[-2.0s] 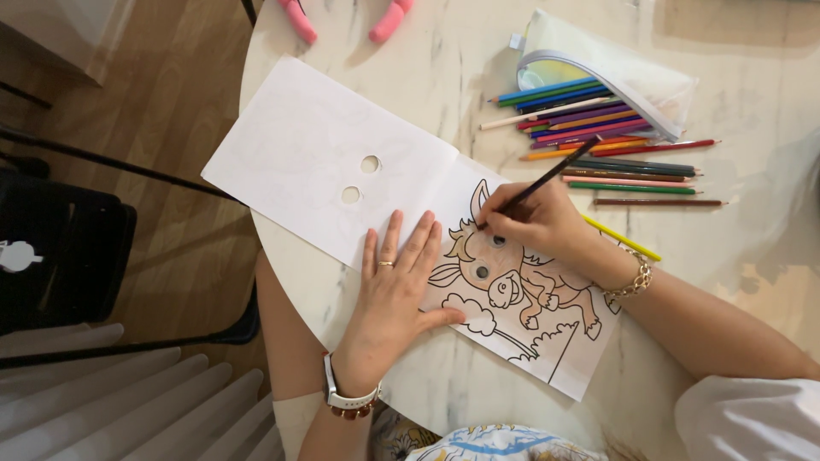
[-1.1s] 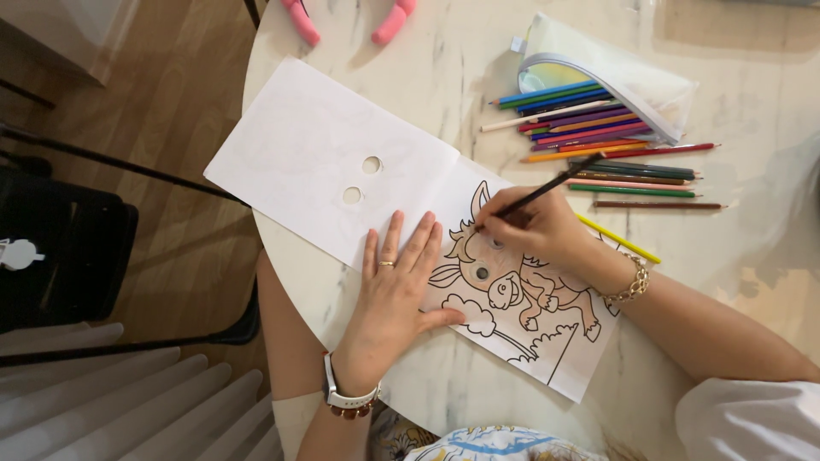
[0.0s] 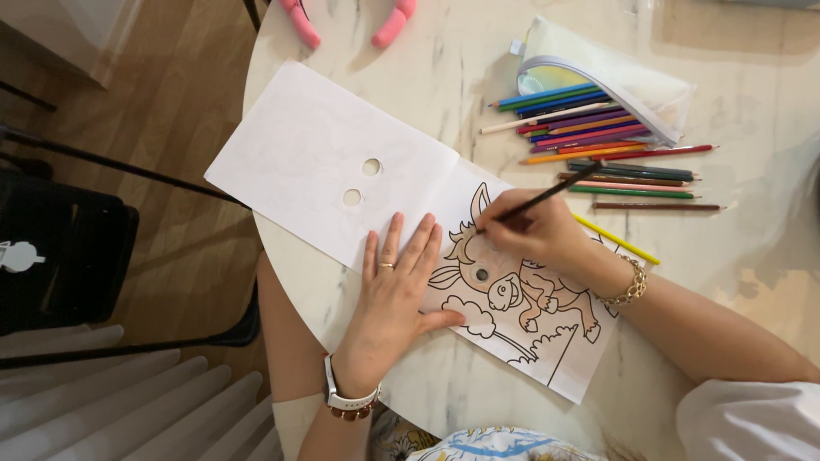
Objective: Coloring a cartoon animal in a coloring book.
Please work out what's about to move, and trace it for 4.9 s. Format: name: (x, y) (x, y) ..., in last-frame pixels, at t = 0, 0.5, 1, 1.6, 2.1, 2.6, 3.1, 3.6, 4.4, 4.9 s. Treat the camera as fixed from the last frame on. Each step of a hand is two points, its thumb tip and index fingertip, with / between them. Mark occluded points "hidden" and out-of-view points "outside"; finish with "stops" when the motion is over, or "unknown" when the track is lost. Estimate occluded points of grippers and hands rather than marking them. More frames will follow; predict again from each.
dark brown colored pencil: (541, 197) (542, 195) (536, 204) (540, 196) (541, 198) (535, 200) (539, 191) (585, 210) (588, 175) (570, 170)
right hand: (490, 234)/(482, 228) (490, 233)/(484, 227) (486, 234)/(479, 229) (489, 228)/(483, 223) (491, 230)/(484, 225) (485, 232)/(479, 226) (492, 225)/(483, 221) (525, 218)/(517, 211) (533, 220)/(526, 218) (521, 214)/(515, 212)

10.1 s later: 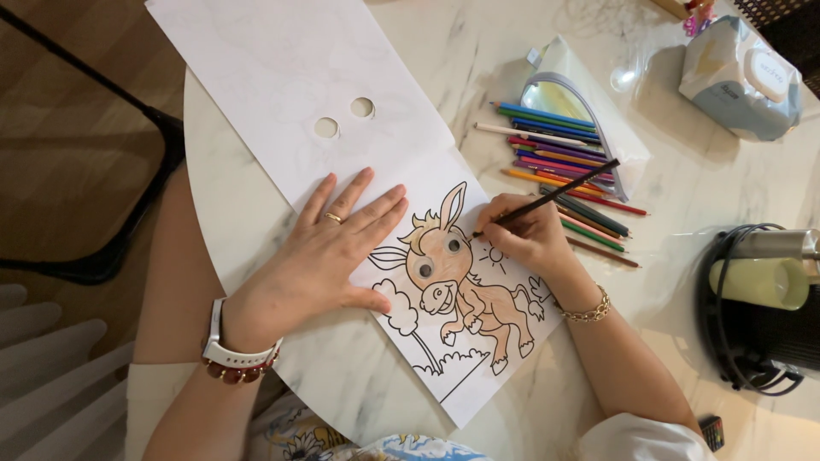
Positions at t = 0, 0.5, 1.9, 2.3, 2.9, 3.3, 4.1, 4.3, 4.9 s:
dark brown colored pencil: (546, 199) (543, 198) (538, 202) (538, 203) (537, 206) (545, 201) (590, 250) (541, 270) (536, 262)
left hand: (389, 318)/(403, 195) (387, 317)/(404, 198) (385, 323)/(401, 201) (386, 324)/(400, 202) (385, 326)/(399, 204) (388, 323)/(401, 206) (391, 316)/(389, 185) (384, 307)/(377, 182) (439, 354)/(448, 245)
right hand: (489, 230)/(484, 230) (484, 224)/(481, 223) (475, 226)/(472, 222) (476, 227)/(471, 222) (474, 230)/(471, 226) (485, 224)/(481, 222) (548, 229)/(531, 208) (518, 252)/(501, 230) (486, 269)/(477, 271)

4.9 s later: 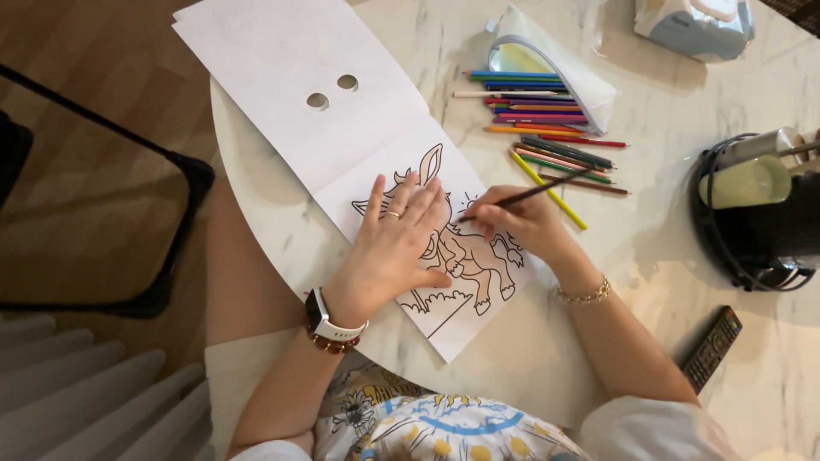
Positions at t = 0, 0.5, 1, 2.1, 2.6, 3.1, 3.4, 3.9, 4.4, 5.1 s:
dark brown colored pencil: (527, 193) (525, 200) (517, 203) (517, 202) (514, 203) (515, 202) (512, 204) stops
right hand: (482, 208)/(475, 212) (477, 227)/(472, 220) (471, 229)/(466, 222) (473, 234)/(468, 229) (471, 232)/(465, 227) (469, 234)/(465, 228) (468, 234)/(464, 228) stops

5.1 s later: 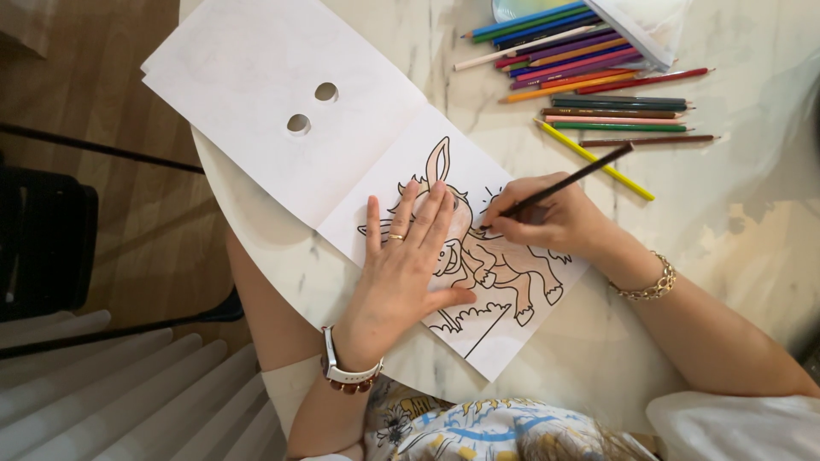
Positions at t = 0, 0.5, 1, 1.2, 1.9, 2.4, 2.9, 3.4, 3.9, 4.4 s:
dark brown colored pencil: (556, 188) (558, 185) (553, 187) (552, 190) (658, 178) (660, 235) (655, 239) stops
left hand: (475, 304)/(445, 194) (475, 304)/(445, 194) (474, 305)/(444, 194) (475, 306)/(443, 195) (485, 305)/(456, 195) (547, 349)/(557, 272) stops
right hand: (500, 227)/(495, 221) (500, 226)/(494, 220) (499, 225)/(492, 219) (495, 227)/(488, 220) (571, 214)/(567, 206) (584, 251)/(577, 244) stops

